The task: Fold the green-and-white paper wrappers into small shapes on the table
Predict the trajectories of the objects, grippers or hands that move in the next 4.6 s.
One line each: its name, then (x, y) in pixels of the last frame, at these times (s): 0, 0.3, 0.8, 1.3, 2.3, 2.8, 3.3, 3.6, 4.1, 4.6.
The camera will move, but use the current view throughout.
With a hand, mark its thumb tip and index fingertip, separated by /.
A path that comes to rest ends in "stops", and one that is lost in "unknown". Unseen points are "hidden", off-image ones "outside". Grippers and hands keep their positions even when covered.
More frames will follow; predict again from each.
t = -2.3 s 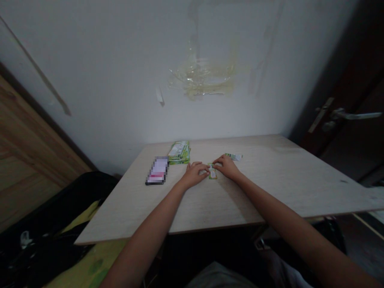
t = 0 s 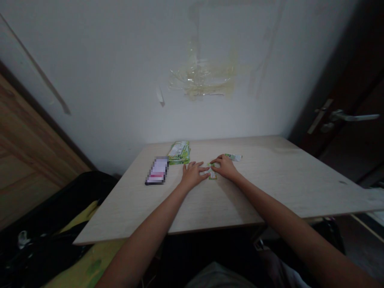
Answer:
green-and-white paper wrapper: (211, 172) (211, 172) (211, 172) (210, 171) (210, 172) (208, 172) (208, 171) (208, 171) (212, 157) (208, 163)
left hand: (209, 175)/(209, 170) (209, 175)/(209, 169) (209, 175)/(209, 169) (209, 175)/(208, 169) (210, 175)/(209, 167) (207, 175)/(205, 168) (204, 173)/(206, 165) (203, 172)/(205, 164) (201, 167)/(200, 159) (202, 167)/(202, 160)
right hand: (211, 167)/(211, 163) (212, 169)/(212, 163) (212, 172)/(212, 164) (212, 177)/(211, 164) (215, 171)/(213, 167) (215, 170)/(213, 166) (215, 166)/(215, 165) (216, 166)/(216, 167) (220, 158)/(221, 160) (216, 168)/(214, 169)

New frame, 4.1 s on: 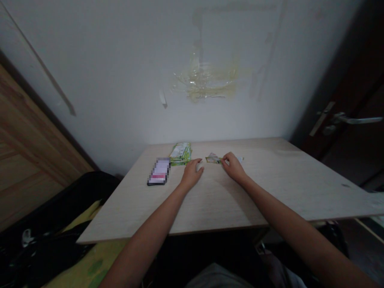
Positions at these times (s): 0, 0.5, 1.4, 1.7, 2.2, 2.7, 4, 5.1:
green-and-white paper wrapper: (214, 158) (210, 165) (209, 168) (209, 169) (211, 169) (211, 170) (208, 171) (207, 170)
left hand: (202, 168)/(202, 160) (204, 168)/(204, 162) (206, 171)/(205, 167) (205, 173)/(206, 167) (206, 173)/(208, 168) (206, 173)/(208, 168) (207, 173)/(204, 166) (210, 175)/(205, 166)
right hand: (222, 160)/(223, 161) (218, 170)/(216, 170) (216, 172)/(211, 171) (216, 171)/(212, 169) (217, 169)/(216, 167) (217, 169)/(216, 168) (216, 174)/(213, 171) (213, 174)/(212, 174)

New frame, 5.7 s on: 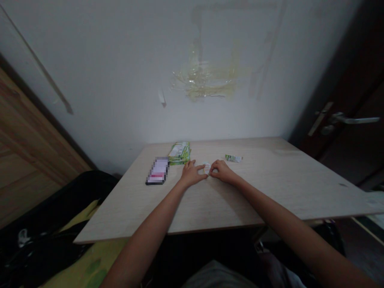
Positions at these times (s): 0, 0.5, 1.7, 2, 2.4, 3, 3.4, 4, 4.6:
left hand: (207, 175)/(204, 166) (209, 174)/(204, 165) (208, 175)/(205, 166) (208, 174)/(205, 166) (208, 175)/(205, 166) (206, 173)/(203, 166) (201, 169)/(200, 165) (202, 170)/(203, 165) (207, 171)/(205, 168)

